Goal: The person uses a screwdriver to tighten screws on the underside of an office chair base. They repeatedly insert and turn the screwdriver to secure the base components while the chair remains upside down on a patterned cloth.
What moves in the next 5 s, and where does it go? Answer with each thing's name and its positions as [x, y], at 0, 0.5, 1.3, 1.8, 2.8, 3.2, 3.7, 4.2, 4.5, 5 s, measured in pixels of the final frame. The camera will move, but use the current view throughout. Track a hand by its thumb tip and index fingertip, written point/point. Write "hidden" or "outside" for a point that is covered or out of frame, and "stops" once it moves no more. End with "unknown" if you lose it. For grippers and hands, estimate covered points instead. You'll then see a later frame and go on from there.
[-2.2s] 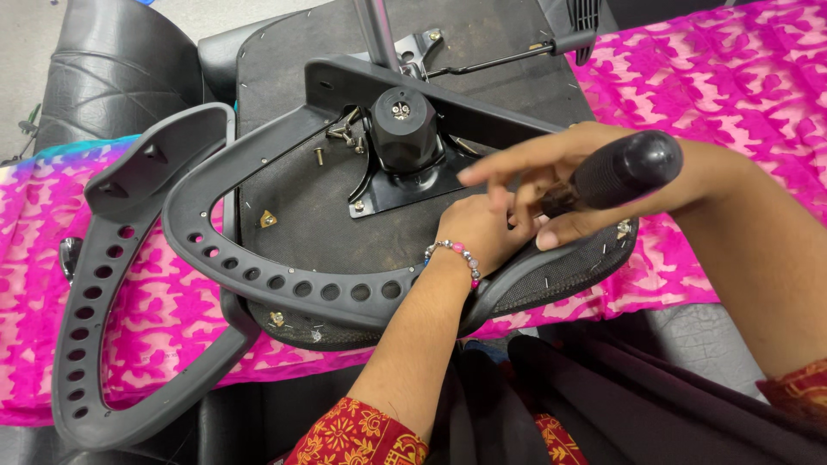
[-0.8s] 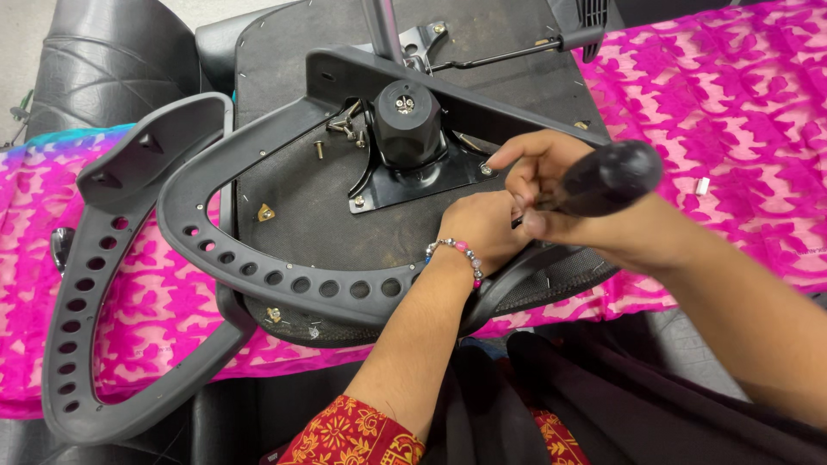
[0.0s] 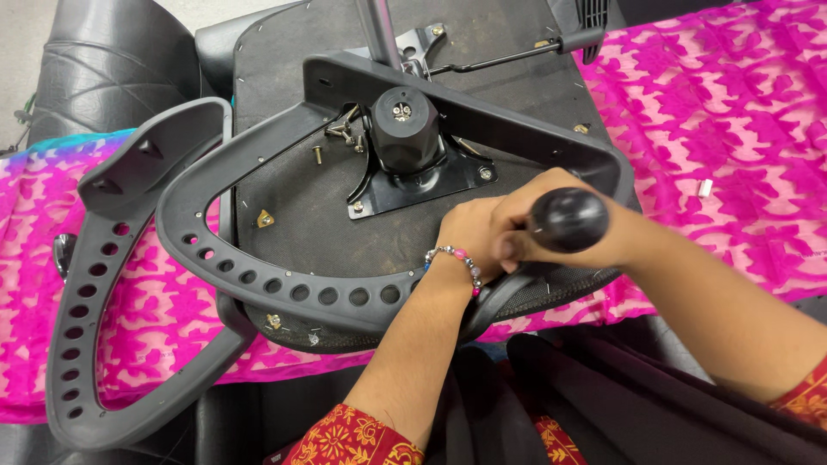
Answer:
black-handled screwdriver: [563, 222] [620, 194] [566, 189] [604, 152] [562, 172] [585, 128] [613, 148] [582, 192] [587, 189] [589, 159]
left hand: [523, 242]/[518, 221] [539, 236]/[519, 229] [535, 228]/[530, 212] [539, 227]/[520, 221] [532, 222]/[516, 222] [552, 227]/[524, 232] [543, 226]/[504, 236] [532, 226]/[519, 225] [530, 233]/[520, 229] [536, 231]/[513, 227]
right hand: [503, 258]/[515, 262] [532, 185]/[534, 222] [493, 242]/[461, 231] [507, 220]/[488, 225] [517, 236]/[493, 209] [516, 218]/[513, 237] [524, 156]/[513, 180] [516, 171]/[511, 186] [511, 178]/[504, 197] [512, 159]/[506, 182]

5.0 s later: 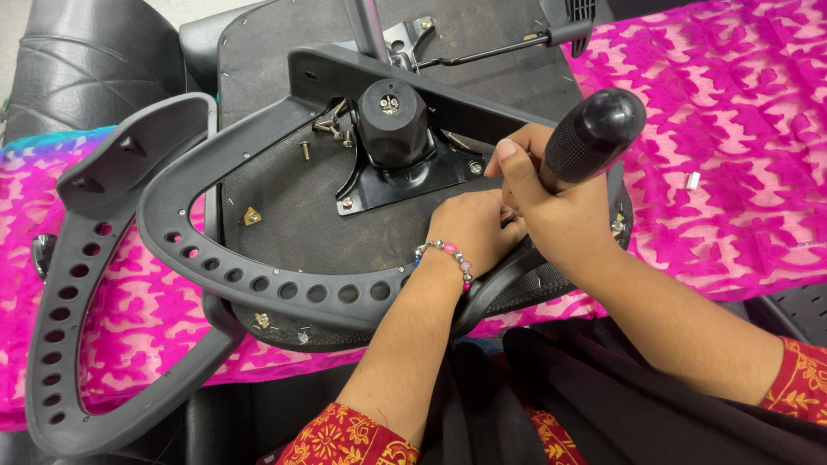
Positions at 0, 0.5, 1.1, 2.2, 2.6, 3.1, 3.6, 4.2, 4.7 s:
black-handled screwdriver: [581, 147] [578, 116] [549, 148] [604, 126] [546, 142] [588, 129] [566, 166] [664, 115] [711, 133]
left hand: [529, 223]/[506, 219] [537, 219]/[495, 234] [533, 236]/[514, 234] [538, 221]/[499, 230] [537, 217]/[517, 218] [529, 221]/[512, 225] [521, 220]/[505, 225] [539, 230]/[508, 228] [518, 214]/[507, 220]
right hand: [505, 148]/[499, 172] [492, 150]/[488, 170] [488, 232]/[504, 247] [529, 125]/[537, 177] [499, 215]/[479, 215] [510, 209]/[511, 226] [477, 182]/[483, 199] [576, 107]/[563, 138] [662, 88]/[634, 126]

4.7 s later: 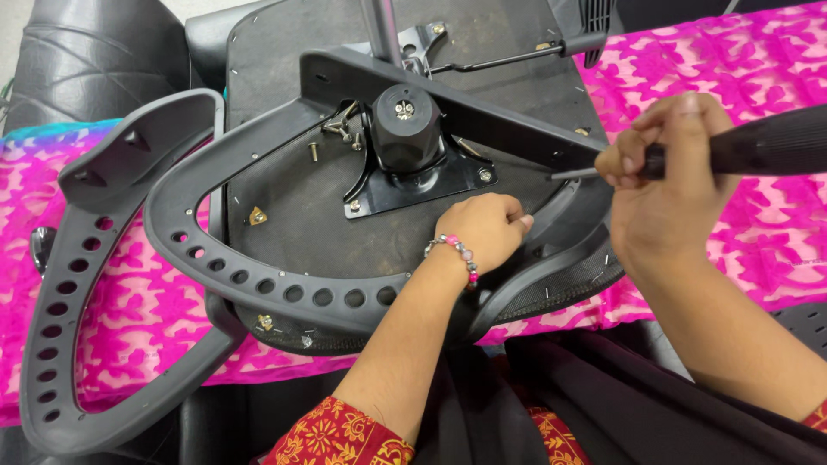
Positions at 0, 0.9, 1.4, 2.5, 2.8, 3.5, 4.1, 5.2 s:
black-handled screwdriver: [730, 151] [677, 146] [669, 136] [697, 164] [680, 162] [626, 188] [614, 195] [628, 194]
left hand: [529, 222]/[517, 228] [458, 186]/[445, 196] [430, 192]/[417, 193] [374, 173]/[365, 168] [357, 165]/[350, 159] [417, 113]/[407, 105] [424, 109]/[411, 116] [423, 99]/[412, 107]
right hand: [683, 106]/[653, 141] [645, 113]/[590, 153] [642, 100]/[573, 137] [652, 115]/[614, 122] [621, 118]/[591, 130] [554, 132]/[549, 124] [537, 149]/[533, 146] [545, 150]/[535, 149]

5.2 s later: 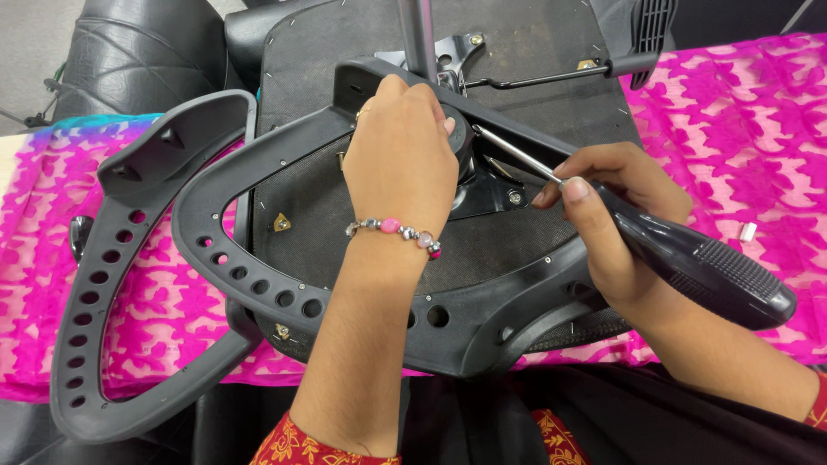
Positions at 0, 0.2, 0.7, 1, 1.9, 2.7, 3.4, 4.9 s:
black-handled screwdriver: [659, 244] [660, 242] [663, 239] [668, 242] [670, 239] [676, 240] stops
left hand: [447, 119]/[435, 126] [448, 117]/[437, 127] [453, 122]/[440, 118] [450, 117]/[443, 118] [447, 119]/[441, 126] [430, 128]/[432, 119] [447, 111]/[443, 110] [444, 107]/[435, 111]
right hand: [571, 188]/[561, 183] [575, 185]/[569, 174] [579, 181]/[586, 165] [582, 183]/[584, 166] [586, 180]/[580, 171] [587, 180]/[580, 175] [586, 179]/[578, 183] [591, 175]/[581, 175]

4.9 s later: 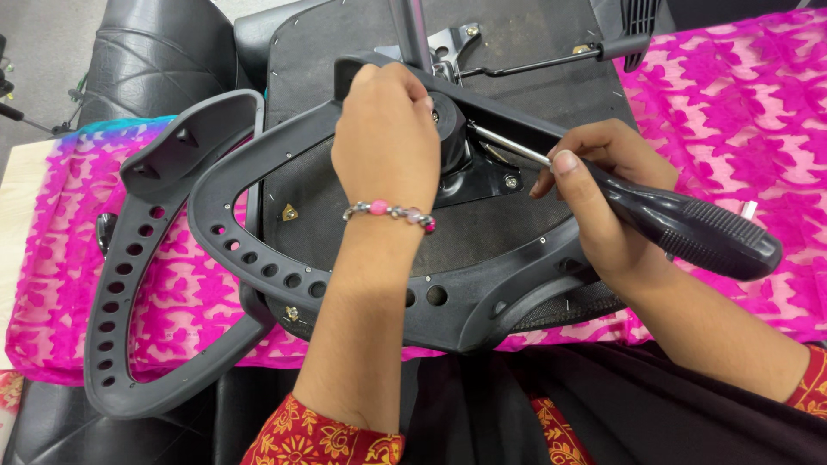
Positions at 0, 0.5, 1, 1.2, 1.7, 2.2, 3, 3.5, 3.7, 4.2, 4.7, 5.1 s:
black-handled screwdriver: [653, 213] [607, 205] [620, 203] [619, 200] [632, 181] [639, 201] [679, 206] [789, 137] [751, 158] [769, 224] [782, 227] [694, 248]
small silver screw: hidden [433, 118] [433, 118] [433, 118] [433, 118] [433, 118] [436, 116] [438, 115] hidden hidden hidden [600, 202]
left hand: [424, 96]/[415, 101] [420, 127]/[413, 94] [435, 131]/[426, 98] [429, 129]/[427, 104] [430, 135]/[422, 105] [437, 126]/[433, 105] [444, 112]/[437, 111] [442, 114]/[437, 115] [444, 117]/[438, 114] [453, 118]/[450, 118] [564, 192]/[564, 169] [596, 207]/[577, 180]
right hand: [563, 155]/[557, 156] [517, 162]/[532, 143] [525, 149]/[521, 154] [524, 148]/[520, 156] [529, 130]/[523, 147] [556, 136]/[538, 154] [613, 139]/[584, 152] [807, 142]/[750, 154] [785, 153]/[740, 174] [683, 172]/[663, 174] [689, 183]/[676, 166] [614, 219]/[622, 210]

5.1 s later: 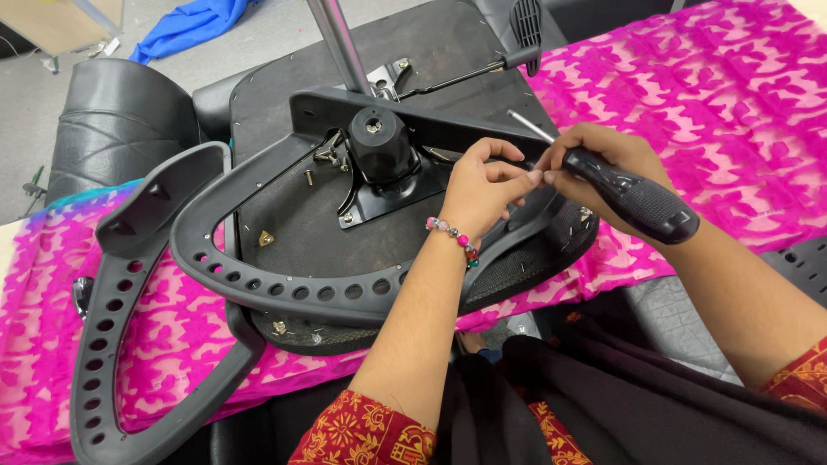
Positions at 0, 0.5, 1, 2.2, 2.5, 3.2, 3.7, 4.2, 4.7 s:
black-handled screwdriver: [614, 187] [597, 192] [599, 192] [592, 159] [593, 156] [549, 175] [559, 131] [488, 209] [440, 227]
left hand: [536, 178]/[517, 162] [520, 175]/[523, 178] [514, 228]/[500, 214] [541, 172]/[533, 173] [549, 165]/[546, 152] [502, 167]/[515, 166] [483, 185]/[481, 179] [447, 190]/[442, 192] [422, 202]/[416, 203]
right hand: [549, 179]/[554, 169] [544, 183]/[549, 170] [555, 168]/[565, 160] [551, 155]/[556, 145] [551, 150]/[554, 142] [512, 173]/[507, 156] [502, 147]/[489, 158] [465, 214]/[464, 194] [477, 208]/[474, 185]

